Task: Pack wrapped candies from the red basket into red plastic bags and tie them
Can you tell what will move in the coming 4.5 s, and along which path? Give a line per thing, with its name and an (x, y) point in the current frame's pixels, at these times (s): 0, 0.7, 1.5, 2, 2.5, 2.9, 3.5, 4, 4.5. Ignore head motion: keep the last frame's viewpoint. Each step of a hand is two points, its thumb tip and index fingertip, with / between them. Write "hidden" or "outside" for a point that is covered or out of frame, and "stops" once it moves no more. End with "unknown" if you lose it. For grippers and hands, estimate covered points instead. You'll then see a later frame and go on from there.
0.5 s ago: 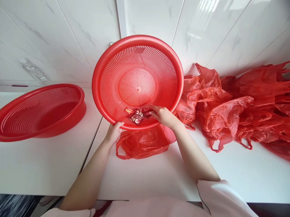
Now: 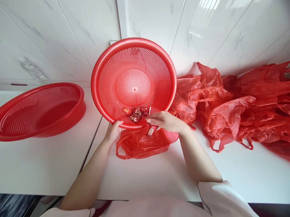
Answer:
small red plastic basket: (134, 84) (139, 83) (140, 83) (140, 84) (133, 83) (136, 82) (140, 84) (132, 82) (142, 85)
red and white wrapped candy: (151, 131) (144, 140) (144, 140) (144, 140) hidden hidden hidden hidden hidden
dark red wrapped candy with white edge: (146, 111) (149, 108) (155, 137) (155, 137) (155, 137) (155, 137) hidden hidden hidden
red candy with white patterned label: hidden hidden (144, 113) (146, 113) (146, 139) (146, 139) hidden hidden hidden
small dark wrapped candy: hidden hidden hidden (141, 120) (141, 117) (144, 122) (148, 136) hidden hidden
red candy with white heart label: hidden hidden hidden hidden hidden (146, 112) (148, 113) (145, 120) (146, 148)
left hand: (123, 121)/(125, 115) (125, 122)/(127, 114) (126, 122)/(129, 114) (126, 122)/(128, 116) (125, 121)/(127, 115) (126, 121)/(130, 116) (128, 122)/(132, 116) (124, 120)/(127, 115) (129, 123)/(132, 120)
right hand: (149, 118)/(146, 122) (154, 108)/(150, 105) (146, 115)/(144, 111) (152, 111)/(149, 110) (147, 120)/(144, 121) (145, 124)/(139, 124) (150, 118)/(148, 112) (151, 120)/(146, 118) (147, 116)/(146, 109)

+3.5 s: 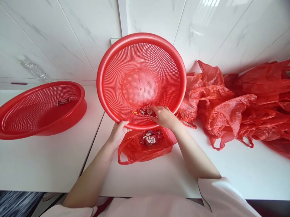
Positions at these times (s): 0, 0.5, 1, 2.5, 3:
small red plastic basket: (141, 82) (133, 80) (143, 83) (151, 86) (129, 85)
small orange wrapped candy: (134, 112) (134, 112) (134, 112) hidden (149, 138)
red candy with white heart label: (150, 112) (146, 118) (147, 147) stops
left hand: (129, 120)/(133, 115) (125, 118)/(128, 114) (131, 121)/(133, 118) (134, 123)/(138, 116) (123, 117)/(126, 114)
right hand: (151, 116)/(149, 110) (152, 118)/(147, 116) (148, 114)/(148, 107) (143, 122)/(135, 119) (156, 138)/(154, 144)

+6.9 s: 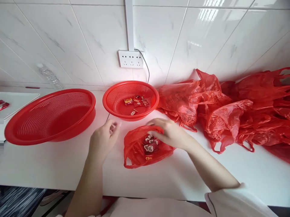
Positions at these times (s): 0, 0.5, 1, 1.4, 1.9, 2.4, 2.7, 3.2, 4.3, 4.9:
red plastic bag: (147, 146) (156, 140) (167, 121) (161, 132) (157, 131) (159, 135) (160, 136) (163, 136) outside outside
left hand: (122, 129)/(118, 129) (128, 133)/(127, 134) (143, 96)/(135, 74) (163, 109)/(163, 121) (161, 114)/(161, 112) (154, 116)/(163, 120) (156, 125)/(164, 123) (135, 132)/(135, 140) (142, 131)/(142, 133) (143, 131)/(142, 134)
right hand: (151, 134)/(146, 128) (185, 121)/(183, 121) (206, 91)/(198, 91) (167, 115)/(157, 108) (168, 127)/(162, 127) (163, 113)/(157, 110) (169, 111)/(167, 110) (194, 119)/(191, 118) outside (254, 85)/(260, 78)

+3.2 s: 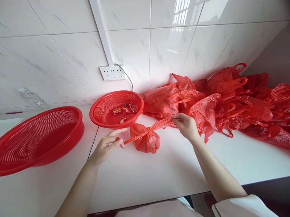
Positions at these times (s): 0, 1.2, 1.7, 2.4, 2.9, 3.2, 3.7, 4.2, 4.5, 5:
red plastic bag: (146, 139) (282, 95) (277, 97) hidden hidden hidden hidden hidden hidden hidden
red plastic bag: (228, 80) (228, 80) (222, 77) (152, 123) (152, 140) (143, 138) (141, 144) (141, 144) (137, 145) (135, 148)
left hand: (121, 140)/(122, 148) (131, 138)/(132, 140) (132, 138)/(132, 141) (132, 149)/(136, 142) (144, 137)/(143, 139) (140, 133)/(140, 133) (132, 131)/(136, 132) (134, 150)/(131, 140) (129, 153)/(135, 138) (130, 151)/(132, 145)
right hand: (174, 119)/(172, 118) (253, 90)/(258, 90) (214, 82)/(218, 77) (165, 136)/(162, 144) (182, 124)/(177, 126) (169, 129)/(161, 126) (155, 149)/(147, 131) (156, 144)/(153, 138) (145, 153)/(135, 137) (145, 145)/(137, 139)

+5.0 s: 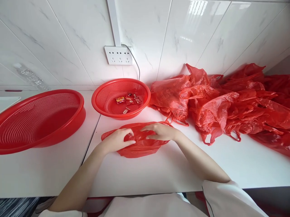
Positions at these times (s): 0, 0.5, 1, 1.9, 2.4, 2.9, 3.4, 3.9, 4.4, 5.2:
small red plastic basket: (121, 98) (121, 98) (121, 98) (125, 90) (131, 88) (108, 84) (128, 87) (128, 86) (113, 85) (136, 89)
yellow and red snack packet: (121, 99) (121, 99) (121, 99) (121, 99) (121, 99) (121, 99) (134, 115) (135, 113) (136, 134) (128, 135)
left hand: (133, 143)/(135, 137) (127, 147)/(135, 139) (114, 113)/(120, 116) (125, 126)/(129, 122) (126, 126)/(131, 121) (114, 121)/(116, 114) (124, 125)/(129, 120) (121, 125)/(127, 121) (116, 121)/(120, 114) (126, 127)/(132, 122)
right hand: (149, 138)/(140, 131) (148, 143)/(140, 123) (150, 131)/(143, 115) (144, 117)/(144, 106) (145, 113)/(141, 113) (141, 121)/(138, 119) (136, 121)/(134, 112) (138, 118)/(132, 102) (140, 141)/(133, 132) (137, 122)/(130, 117)

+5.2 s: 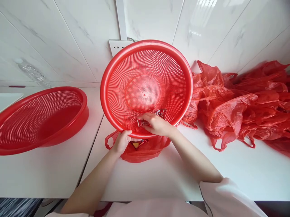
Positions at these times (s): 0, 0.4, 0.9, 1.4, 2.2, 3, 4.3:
small red plastic basket: (146, 89) (137, 84) (134, 84) (133, 84) (143, 89) (136, 86) (139, 89)
red and cream candy packet: (143, 122) (150, 108) (151, 111) (153, 114) (146, 148) stops
red candy with round white logo: hidden hidden hidden hidden (149, 120) (151, 110) (155, 145)
left hand: (133, 130)/(138, 123) (129, 127)/(134, 120) (128, 126)/(133, 119) (128, 126)/(133, 120) (132, 128)/(138, 126) (129, 127)/(134, 122) (131, 127)/(136, 124)
right hand: (144, 124)/(137, 118) (153, 107)/(149, 103) (155, 111)/(149, 103) (155, 117)/(148, 109) (149, 125)/(143, 122) (152, 112)/(146, 110) (146, 124)/(143, 119)

